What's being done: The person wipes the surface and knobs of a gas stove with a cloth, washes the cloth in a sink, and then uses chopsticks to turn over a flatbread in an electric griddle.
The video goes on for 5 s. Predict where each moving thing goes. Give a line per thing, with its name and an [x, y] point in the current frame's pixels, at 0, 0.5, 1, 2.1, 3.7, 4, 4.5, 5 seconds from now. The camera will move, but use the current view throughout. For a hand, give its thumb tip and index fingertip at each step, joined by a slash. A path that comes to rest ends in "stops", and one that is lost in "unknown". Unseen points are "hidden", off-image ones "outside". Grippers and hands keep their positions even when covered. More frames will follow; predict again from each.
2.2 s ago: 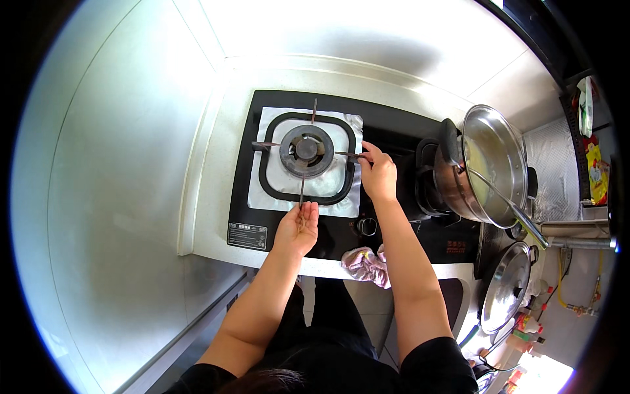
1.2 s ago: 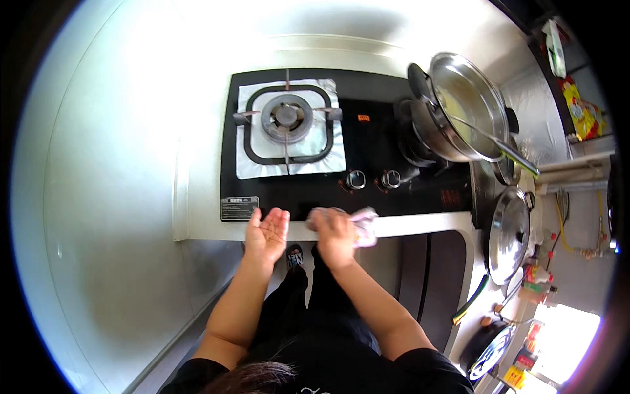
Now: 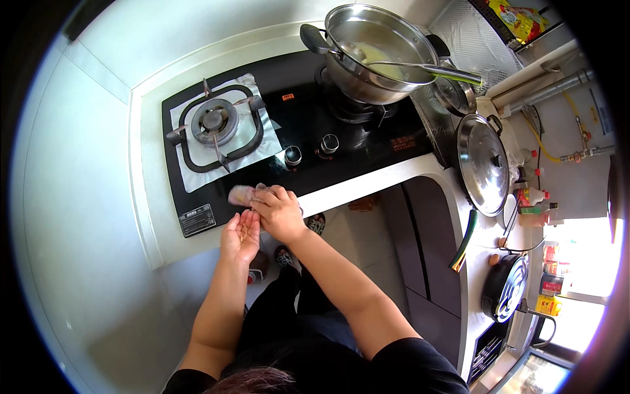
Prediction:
pink and white cloth: [252, 198] [390, 168] [401, 169] [263, 187] [337, 173] [409, 133] [398, 111] [378, 149]
left hand: [237, 212]/[244, 211] [274, 210]/[282, 212] [270, 217]/[277, 218] [221, 251]/[227, 249] [307, 189]/[314, 191] [330, 177]/[338, 180] [349, 171]/[356, 173] [346, 175]/[353, 177]
right hand: [264, 207]/[261, 199] [385, 169]/[404, 161] [398, 168]/[413, 163] [249, 213]/[260, 179] [341, 178]/[349, 162] [398, 136]/[405, 131] [397, 117]/[399, 109] [377, 156]/[381, 142]

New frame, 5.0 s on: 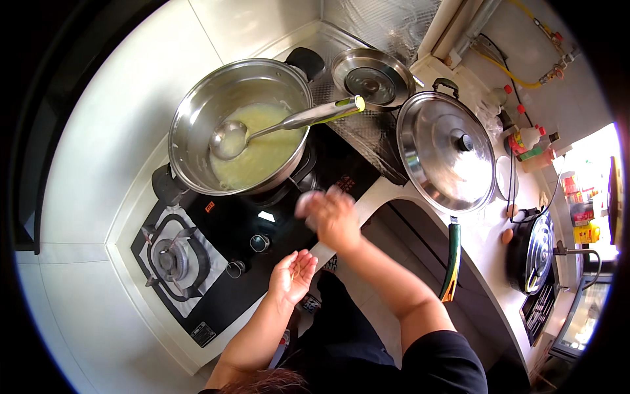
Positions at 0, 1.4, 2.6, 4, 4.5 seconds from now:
pink and white cloth: [317, 206] [317, 207] [345, 190] [336, 171] [331, 177]
left hand: [295, 252]/[303, 252] [293, 233]/[302, 232] [314, 217]/[325, 215] [287, 238]/[296, 237] [289, 244]/[300, 243]
right hand: [318, 217]/[314, 202] [322, 213]/[319, 199] [348, 198]/[347, 183] [326, 180]/[320, 166] [322, 187]/[319, 173]

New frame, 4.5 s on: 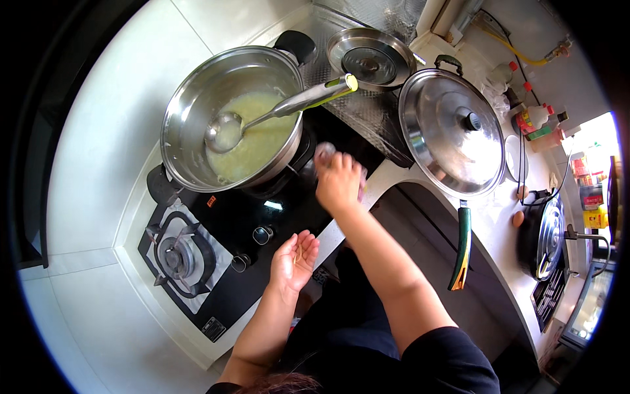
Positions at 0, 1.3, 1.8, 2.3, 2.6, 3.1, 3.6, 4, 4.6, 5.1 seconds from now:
pink and white cloth: [334, 163] [305, 192] [331, 174] [307, 214] [345, 176] [338, 138] [362, 172] [333, 168] hidden hidden
left hand: [294, 235]/[305, 233] [283, 252]/[292, 251] [291, 260]/[300, 259] [286, 249]/[294, 249] [277, 248]/[284, 247] [288, 243]/[296, 242] [300, 254]/[308, 254] [303, 247]/[312, 248] [310, 234]/[320, 234] [318, 232]/[327, 231]
right hand: [325, 173]/[321, 160] [306, 205]/[301, 187] [324, 181]/[307, 174] [298, 226]/[284, 216] [333, 189]/[322, 176] [337, 147]/[327, 140] [359, 179]/[358, 168] [344, 163]/[351, 143] [317, 140]/[323, 126] [317, 139]/[310, 122]

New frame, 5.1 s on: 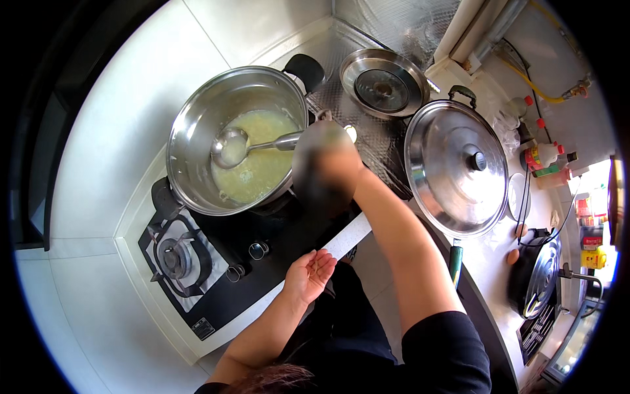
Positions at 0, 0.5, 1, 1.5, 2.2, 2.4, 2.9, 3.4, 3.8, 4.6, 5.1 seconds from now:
pink and white cloth: hidden hidden [286, 220] [318, 214] [270, 243] [223, 216] [216, 201] [201, 173] [225, 212] [312, 219] [270, 223]
left hand: [312, 252]/[321, 252] [297, 269]/[305, 270] [296, 283]/[304, 284] [295, 266]/[303, 266] [287, 280]/[295, 280] [280, 281]/[286, 280] [268, 283]/[274, 281] [265, 282]/[272, 280] [268, 283]/[275, 282] [296, 292]/[305, 292] [283, 287]/[292, 287]
right hand: [322, 159]/[318, 142] [315, 225]/[311, 204] [284, 244]/[269, 235] [319, 230]/[311, 217] [279, 252]/[265, 246] [239, 234]/[226, 225] [222, 219]/[215, 213] [204, 193]/[197, 181] [233, 226]/[220, 216] [316, 228]/[318, 216] [266, 229]/[257, 218]

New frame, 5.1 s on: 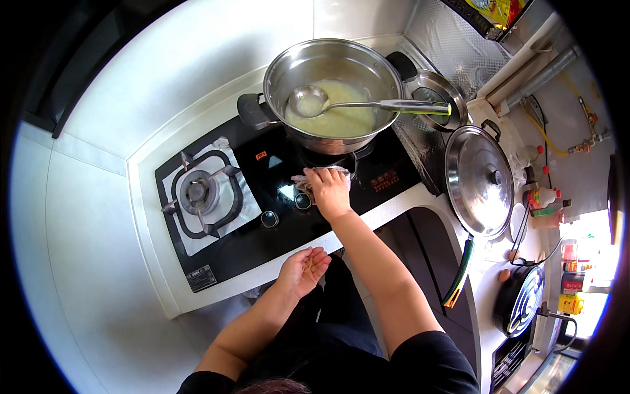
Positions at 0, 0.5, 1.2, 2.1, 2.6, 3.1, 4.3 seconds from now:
pink and white cloth: [317, 182] [335, 186] [294, 188] [325, 180] [325, 188] [344, 218] [361, 180]
right hand: [311, 188]/[306, 174] [325, 195]/[316, 179] [293, 190]/[285, 186] [311, 192]/[297, 178] [327, 207]/[308, 192] [347, 223]/[334, 212] [352, 191]/[358, 180]

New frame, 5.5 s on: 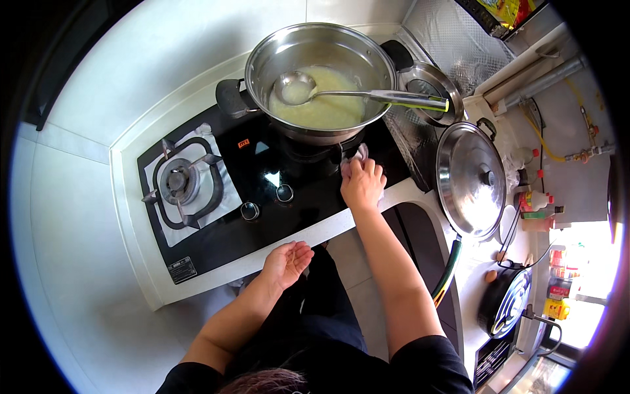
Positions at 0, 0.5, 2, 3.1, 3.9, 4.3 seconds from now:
pink and white cloth: [356, 166] [350, 184] [365, 163] [329, 200] [278, 213] [332, 199]
left hand: [293, 242]/[302, 244] [302, 243]/[311, 245] [298, 242]/[307, 244] [295, 242]/[304, 243] [270, 258]/[278, 258] [272, 254]/[280, 254]
right hand: [349, 171]/[356, 164] [322, 186]/[338, 174] [357, 164]/[359, 156] [321, 223]/[316, 205] [270, 224]/[266, 210] [329, 202]/[329, 186]

